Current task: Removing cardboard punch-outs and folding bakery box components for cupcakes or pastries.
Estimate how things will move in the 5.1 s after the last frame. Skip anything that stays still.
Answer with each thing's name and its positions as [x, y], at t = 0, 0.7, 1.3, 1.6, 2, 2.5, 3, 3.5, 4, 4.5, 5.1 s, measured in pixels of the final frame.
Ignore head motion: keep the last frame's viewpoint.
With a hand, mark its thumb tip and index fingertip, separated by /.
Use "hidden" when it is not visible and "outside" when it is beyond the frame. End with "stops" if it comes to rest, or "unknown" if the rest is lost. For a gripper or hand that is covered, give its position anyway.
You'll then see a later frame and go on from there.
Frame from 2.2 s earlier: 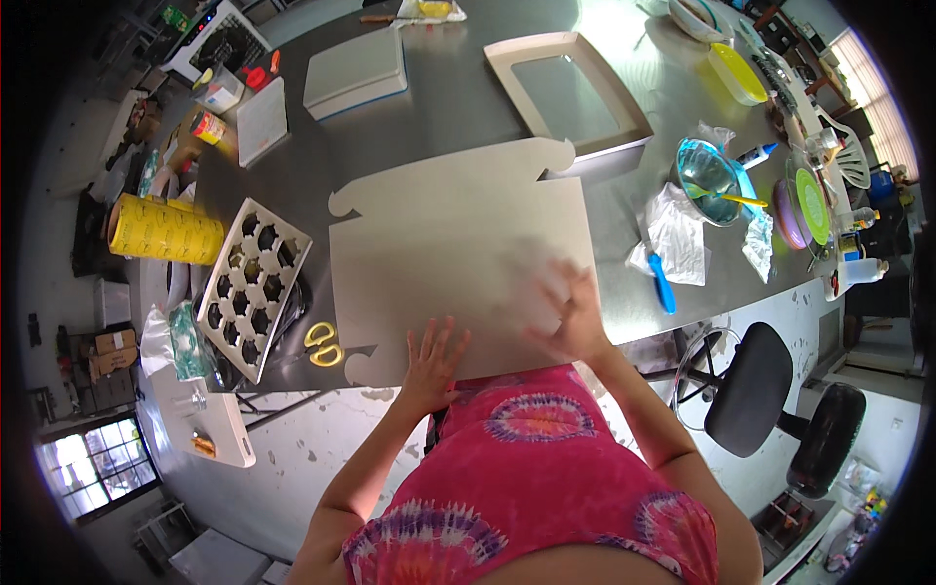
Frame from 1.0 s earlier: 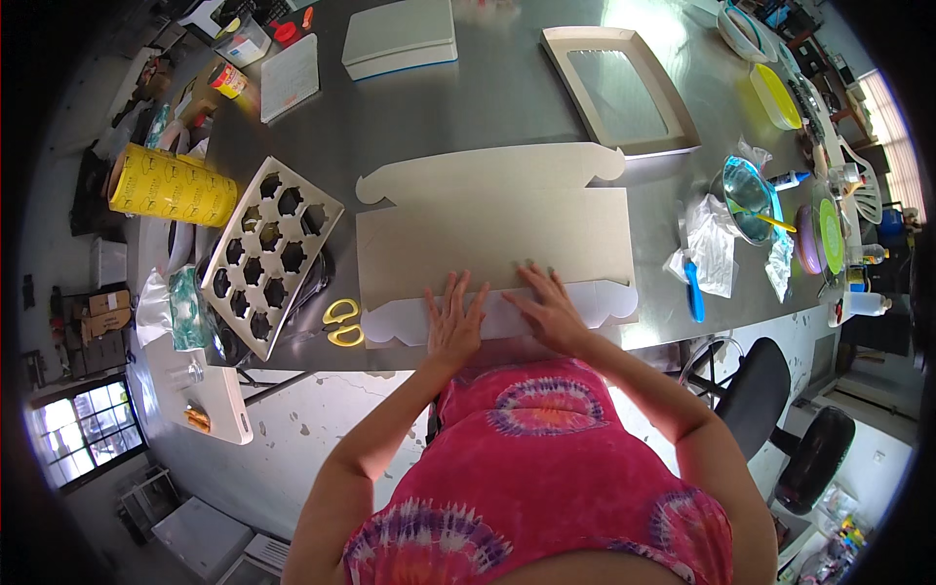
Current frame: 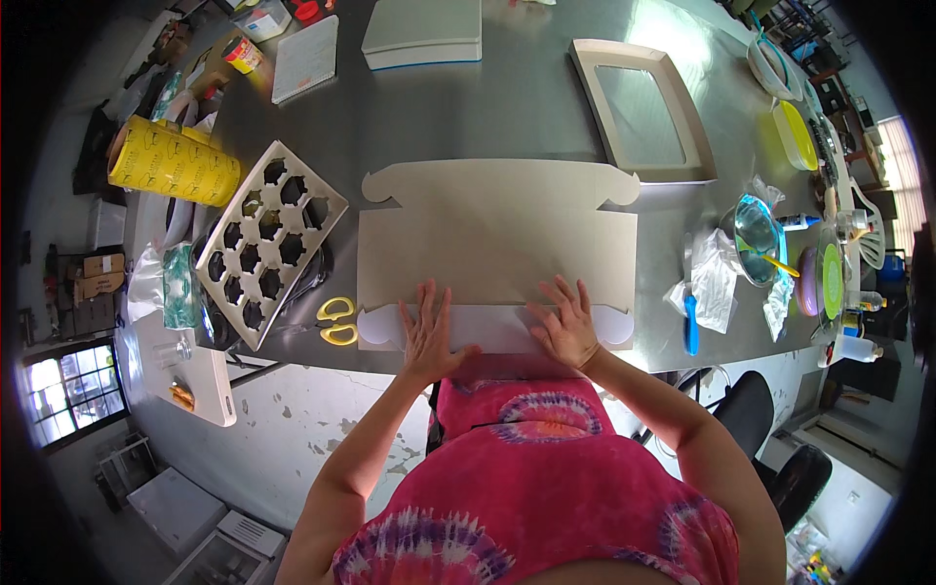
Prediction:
foldable cardboard bakery box base: [497, 259] [496, 268] [493, 279] [497, 277] [499, 281] [500, 291] [499, 294] [502, 294] [500, 294] [500, 284] [517, 230]
right hand: [535, 327]/[533, 300] [517, 230]/[498, 174] [508, 216]/[508, 205] [529, 219]/[522, 199] [535, 225]/[531, 220] [516, 279]/[518, 245] [513, 264]/[505, 234] [553, 262]/[559, 234] [555, 265]/[563, 235] [553, 270]/[565, 225] [624, 226]/[627, 222]

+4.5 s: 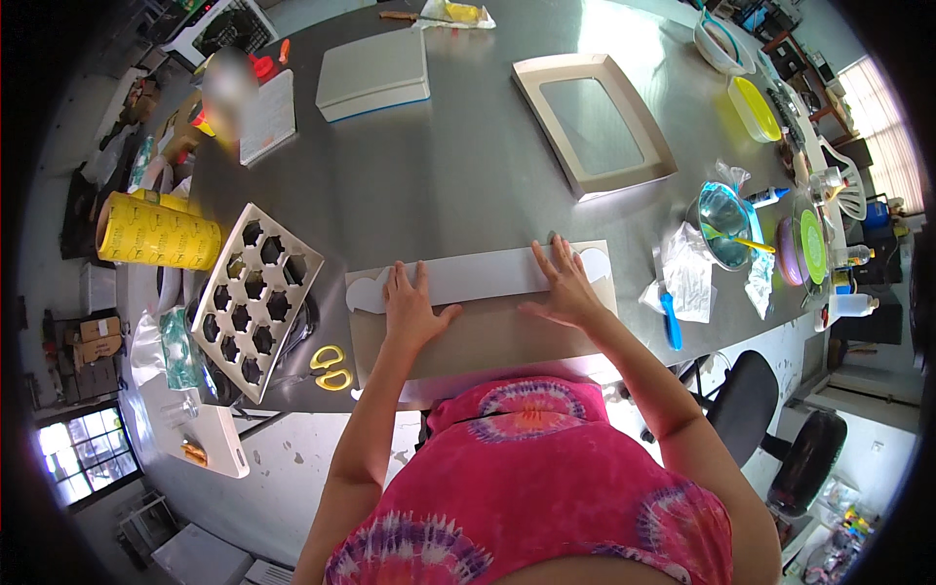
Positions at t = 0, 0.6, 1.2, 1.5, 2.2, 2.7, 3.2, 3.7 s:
foldable cardboard bakery box base: [483, 310] [491, 258] [467, 253] [460, 261] [439, 237] [439, 231] stops
left hand: [454, 305]/[419, 262] [494, 362]/[491, 323] [449, 385]/[448, 385] [418, 394]/[432, 386] [491, 328]/[462, 299] [483, 320]/[462, 289] stops
right hand: [532, 289]/[538, 245] [597, 237]/[600, 231] [520, 368]/[494, 331] [519, 348]/[499, 330] [490, 308]/[461, 271] [483, 306]/[474, 273] [581, 295]/[564, 286] [554, 278]/[565, 278]

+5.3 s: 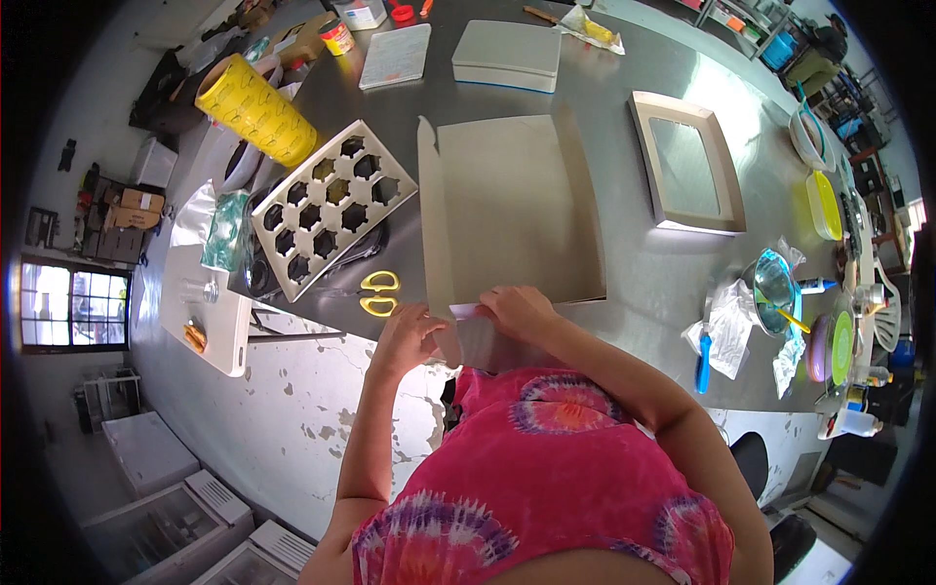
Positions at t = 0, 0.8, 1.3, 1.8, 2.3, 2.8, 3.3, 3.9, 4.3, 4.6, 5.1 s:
foldable cardboard bakery box base: [510, 212] [520, 211] [509, 210] [520, 215] [519, 217] [547, 223] [580, 283] [531, 232] [545, 228] [541, 228] [546, 257]
left hand: [432, 340]/[443, 327] [475, 316]/[456, 324] [458, 312]/[445, 318] [469, 315]/[455, 322] [481, 316]/[468, 326] [439, 320]/[419, 309] [441, 305]/[470, 277] [463, 329]/[492, 304] [509, 346]/[522, 305] [510, 344]/[520, 303] [506, 379]/[523, 341]
right hand: [480, 319]/[486, 307] [505, 302]/[505, 298] [509, 305]/[506, 299] [509, 307]/[510, 306] [510, 310]/[510, 308] [608, 308]/[605, 306] [557, 360]/[558, 359] [589, 317]/[591, 313] [553, 324]/[551, 299] [550, 327]/[545, 296] [548, 365]/[545, 336]

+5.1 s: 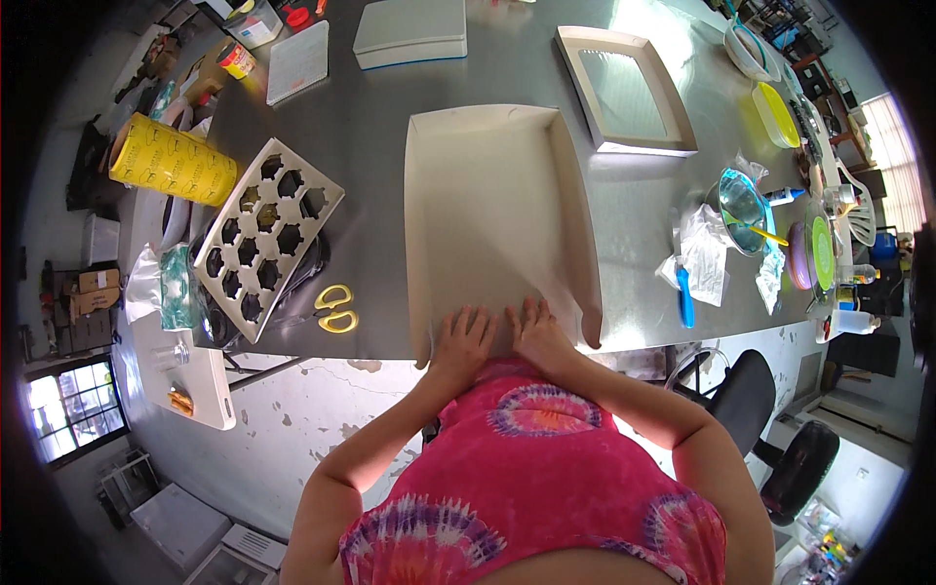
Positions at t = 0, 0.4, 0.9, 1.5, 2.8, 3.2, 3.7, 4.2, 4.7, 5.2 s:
foldable cardboard bakery box base: [494, 227] [499, 228] [497, 205] [492, 207] [489, 205] [490, 207] [484, 207] [486, 211] [480, 208] [486, 203]
left hand: [486, 360]/[492, 318] [484, 353]/[495, 319] [465, 308]/[473, 290] [501, 285]/[495, 250] [514, 300]/[516, 286] [533, 290]/[524, 289] [521, 296]/[533, 282] [395, 309]/[410, 285] [415, 314]/[405, 310] [432, 310]/[415, 311]
right hand: [525, 336]/[514, 307] [518, 337]/[515, 307] [533, 299]/[515, 289] [530, 290]/[514, 250] [575, 296]/[582, 296] [578, 298]/[586, 300] [558, 305]/[558, 303] [489, 317]/[495, 298] [455, 302]/[456, 299] [464, 303]/[467, 299]

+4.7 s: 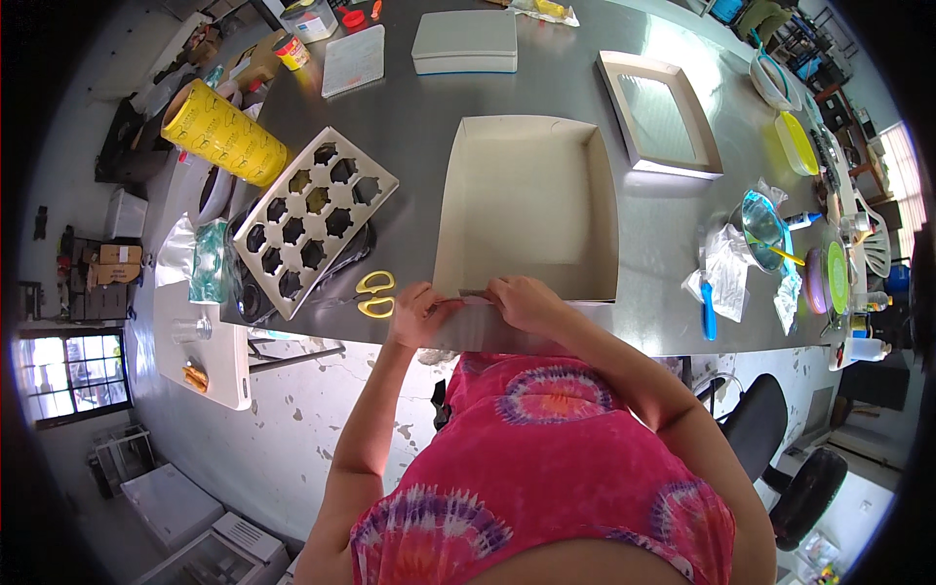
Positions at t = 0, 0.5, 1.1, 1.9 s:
foldable cardboard bakery box base: [528, 211] [535, 206] [543, 208] [547, 199]
left hand: [457, 305]/[448, 300] [473, 304]/[456, 302] [488, 299]/[473, 302] [316, 298]/[300, 288]
right hand: [497, 297]/[497, 295] [506, 299]/[508, 296] [519, 296]/[518, 294] [601, 278]/[592, 272]

